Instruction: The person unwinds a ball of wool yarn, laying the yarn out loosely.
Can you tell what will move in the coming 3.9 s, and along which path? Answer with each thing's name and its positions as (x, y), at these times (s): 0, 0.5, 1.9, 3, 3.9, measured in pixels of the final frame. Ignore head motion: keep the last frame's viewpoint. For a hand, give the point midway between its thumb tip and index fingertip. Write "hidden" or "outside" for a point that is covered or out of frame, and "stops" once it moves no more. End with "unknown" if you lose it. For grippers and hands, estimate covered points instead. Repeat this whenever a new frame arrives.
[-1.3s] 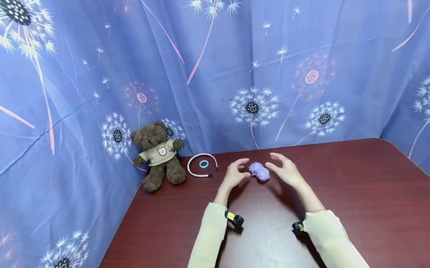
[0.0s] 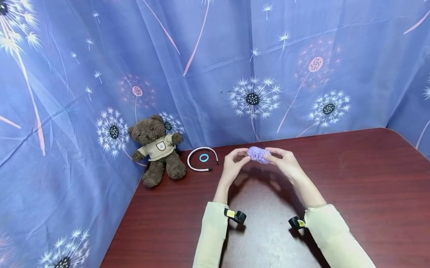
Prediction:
purple ball of yarn: (259, 155) (259, 147) (259, 149) (260, 152) (251, 146)
left hand: (252, 154) (253, 146) (254, 152) (261, 154) (248, 150)
right hand: (267, 153) (269, 143) (275, 141) (267, 147) (266, 149)

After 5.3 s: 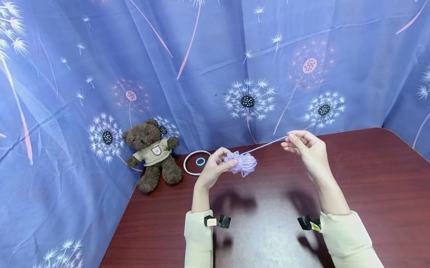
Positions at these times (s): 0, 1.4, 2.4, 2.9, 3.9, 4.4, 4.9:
purple ball of yarn: (241, 163) (227, 155) (212, 147) (219, 156) (208, 155) (214, 154) (228, 154)
left hand: (236, 160) (222, 153) (207, 147) (214, 154) (203, 154) (209, 153) (223, 153)
right hand: (291, 135) (323, 103) (336, 130) (355, 117) (364, 138) (360, 149) (325, 145)

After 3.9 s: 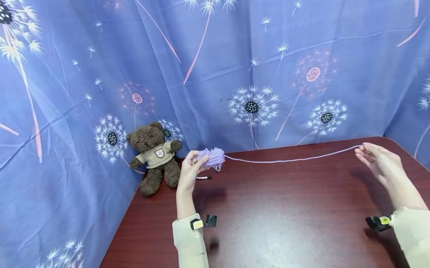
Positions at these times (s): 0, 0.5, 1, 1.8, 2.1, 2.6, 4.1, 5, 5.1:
purple ball of yarn: (212, 158) (218, 157) (232, 158) (246, 161) (245, 161) (237, 161) (282, 183) (270, 171) (253, 164)
left hand: (207, 157) (214, 156) (227, 156) (241, 152) (245, 151) (243, 154) (253, 166) (275, 175) (260, 167)
right hand: (366, 145) (362, 156) (328, 151) (255, 167) (255, 167) (260, 166) (301, 145) (317, 140) (329, 137)

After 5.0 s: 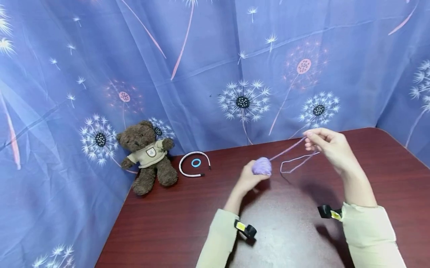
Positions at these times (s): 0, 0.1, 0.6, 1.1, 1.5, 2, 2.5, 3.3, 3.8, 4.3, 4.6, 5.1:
purple ball of yarn: (262, 167) (244, 161) (215, 154) (222, 155) (240, 158) (238, 158) (236, 158) (224, 160) (210, 154) (197, 153) (196, 152) (191, 152)
left hand: (268, 171) (253, 164) (222, 156) (230, 157) (246, 160) (242, 158) (239, 152) (232, 157) (216, 152) (202, 150) (199, 150) (193, 149)
right hand: (307, 135) (319, 131) (347, 130) (319, 136) (257, 153) (269, 154) (280, 147) (320, 131) (341, 127) (345, 131) (348, 135) (349, 146)

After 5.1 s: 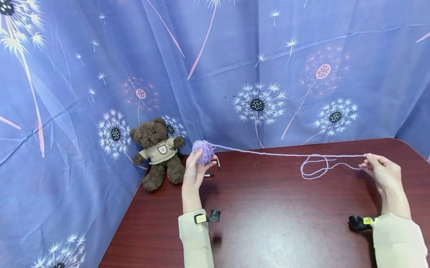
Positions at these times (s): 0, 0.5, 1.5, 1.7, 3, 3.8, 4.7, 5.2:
purple ball of yarn: (203, 152) (221, 149) (239, 152) (239, 152) (233, 158) (218, 151) (221, 153) (233, 155)
left hand: (206, 148) (223, 147) (242, 149) (240, 149) (237, 152) (218, 146) (221, 147) (234, 152)
right hand: (367, 155) (355, 148) (274, 148) (283, 143) (324, 131) (339, 130) (365, 143) (353, 147)

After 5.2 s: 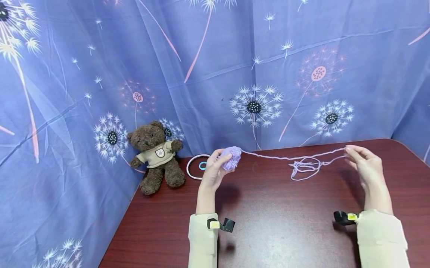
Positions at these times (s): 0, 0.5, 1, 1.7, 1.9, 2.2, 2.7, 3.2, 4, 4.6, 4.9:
purple ball of yarn: (230, 158) (243, 158) (246, 158) (239, 161) (237, 165) (236, 157) (223, 149) (218, 150) (213, 160) (222, 161) (228, 162)
left hand: (231, 154) (245, 154) (252, 157) (244, 160) (246, 161) (243, 156) (225, 147) (218, 147) (218, 149) (230, 152) (236, 152)
right hand: (349, 148) (280, 149) (264, 159) (296, 143) (307, 140) (326, 136) (334, 136) (348, 137) (363, 142) (345, 147) (299, 145)

